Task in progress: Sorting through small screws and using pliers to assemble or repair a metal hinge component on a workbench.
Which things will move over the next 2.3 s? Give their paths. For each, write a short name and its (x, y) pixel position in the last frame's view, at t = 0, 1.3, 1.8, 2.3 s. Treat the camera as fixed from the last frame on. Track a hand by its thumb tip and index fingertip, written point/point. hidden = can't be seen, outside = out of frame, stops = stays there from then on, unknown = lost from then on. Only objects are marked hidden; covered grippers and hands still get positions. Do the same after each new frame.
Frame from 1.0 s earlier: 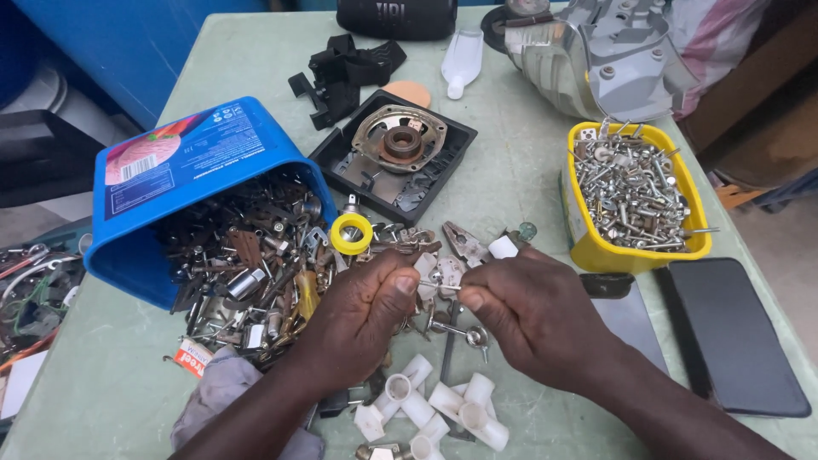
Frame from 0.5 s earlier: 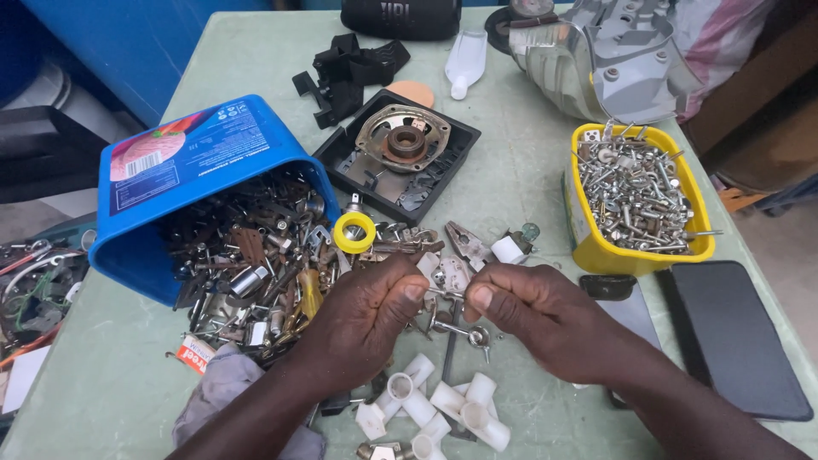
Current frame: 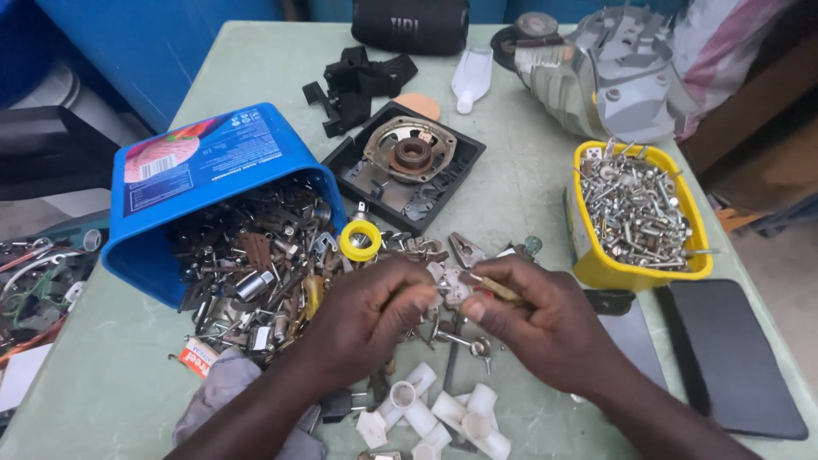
small metal screw fitting: (442, 290) (446, 299) (448, 298) (451, 306)
small screwdriver with yellowish handle: (497, 287) (487, 293) (486, 305) (491, 309)
left hand: (428, 293)/(426, 307) (445, 314)/(441, 300) (433, 305)/(421, 325) (431, 302)/(418, 328)
right hand: (468, 308)/(469, 280) (464, 303)/(456, 300) (466, 320)/(460, 303) (470, 320)/(466, 300)

